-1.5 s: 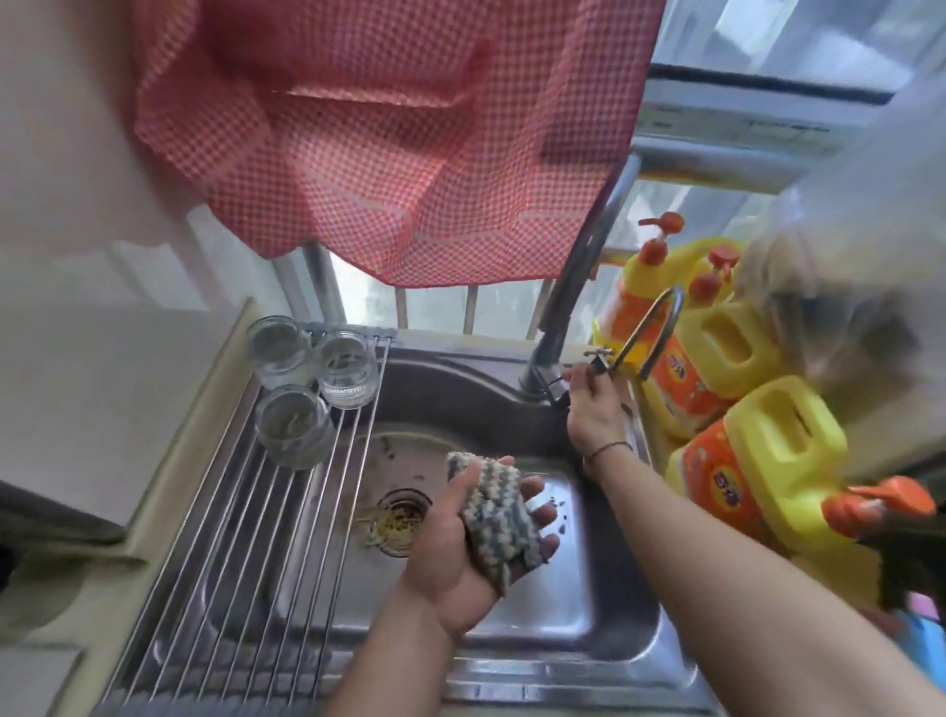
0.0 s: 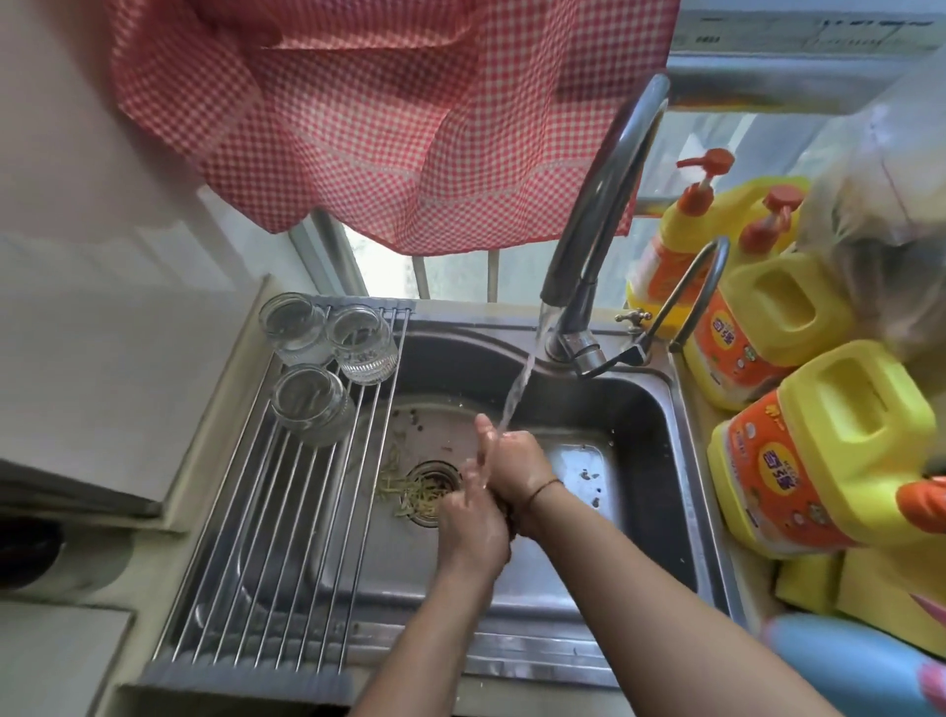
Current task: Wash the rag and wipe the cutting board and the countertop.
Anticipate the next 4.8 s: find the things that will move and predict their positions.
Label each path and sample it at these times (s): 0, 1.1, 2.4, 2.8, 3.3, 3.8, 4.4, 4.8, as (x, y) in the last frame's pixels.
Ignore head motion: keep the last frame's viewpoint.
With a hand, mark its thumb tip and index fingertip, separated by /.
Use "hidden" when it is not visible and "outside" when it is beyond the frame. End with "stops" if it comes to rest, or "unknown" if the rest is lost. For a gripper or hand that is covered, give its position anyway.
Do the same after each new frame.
gray and white striped rag: (506, 516) (484, 491) (465, 518) (479, 543) (488, 537) (500, 531) (554, 637) (508, 618)
dark faucet lever handle: (618, 359) (602, 345) stops
left hand: (473, 452)/(513, 509) (454, 437)/(521, 456) (457, 514)/(454, 526) (469, 539)/(457, 590) (471, 493)/(456, 540) (484, 500)/(509, 519) (506, 567)/(525, 575) (462, 503)/(485, 550)
right hand: (475, 416)/(482, 464) (636, 306)/(614, 320) (467, 503)/(473, 507) (453, 533)/(487, 543) (480, 495)/(472, 544) (580, 502)/(556, 498) (568, 482)/(554, 501) (543, 500)/(538, 548)

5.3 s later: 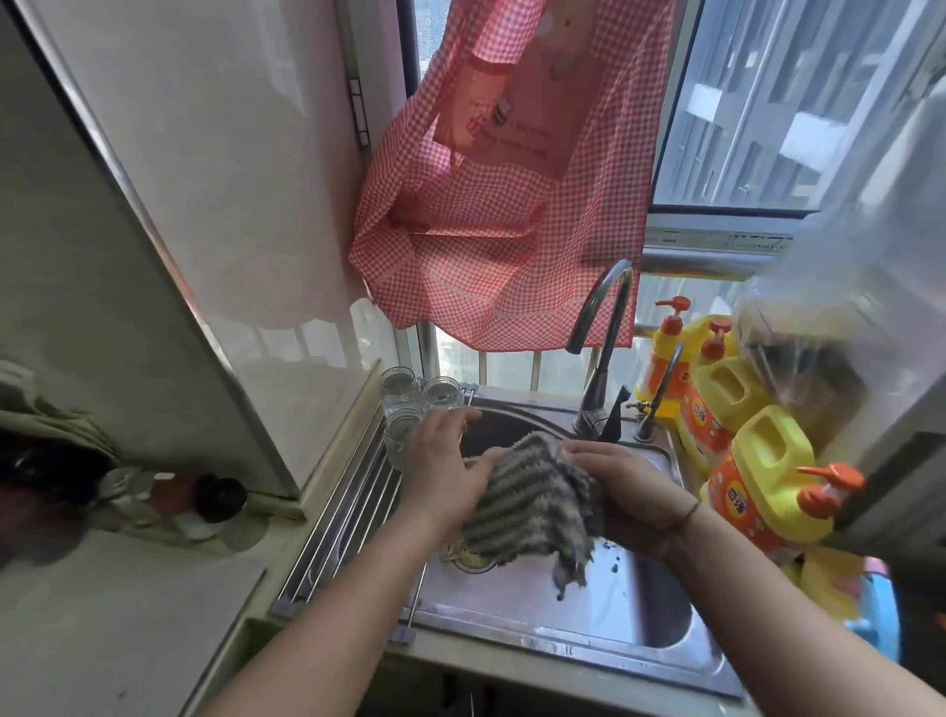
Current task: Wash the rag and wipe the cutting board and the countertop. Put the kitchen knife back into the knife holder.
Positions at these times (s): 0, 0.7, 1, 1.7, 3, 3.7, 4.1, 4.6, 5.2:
gray and white striped rag: (532, 506) (518, 504) (482, 507) (364, 521) (386, 544) (436, 675) hidden hidden hidden
left hand: (495, 439)/(484, 429) (516, 479)/(518, 488) (415, 453)/(428, 460) (291, 543)/(280, 543) (376, 519)/(362, 482) outside unknown
right hand: (549, 463)/(531, 467) (525, 470)/(532, 452) (531, 479)/(522, 503) (440, 586)/(424, 589) (419, 556)/(438, 513) unknown

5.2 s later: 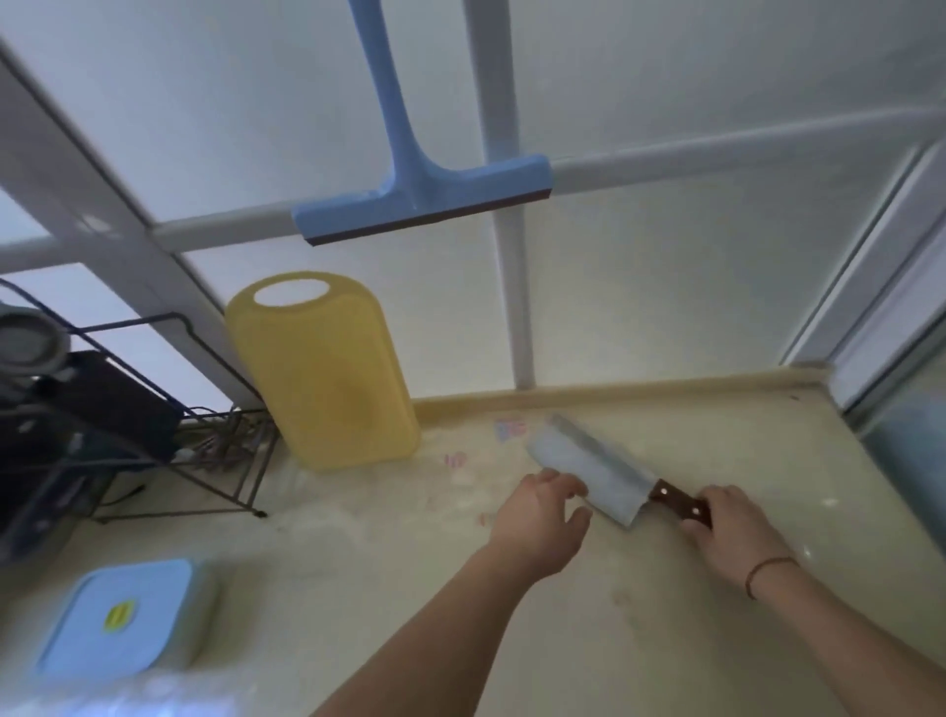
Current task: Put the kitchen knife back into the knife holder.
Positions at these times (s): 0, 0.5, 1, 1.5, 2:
cleaver with brown wooden handle: (621, 480) (372, 468) outside outside outside
left hand: (581, 501)/(581, 481) (339, 449)/(360, 433) outside outside outside
right hand: (684, 524)/(692, 510) (456, 465)/(433, 424) unknown

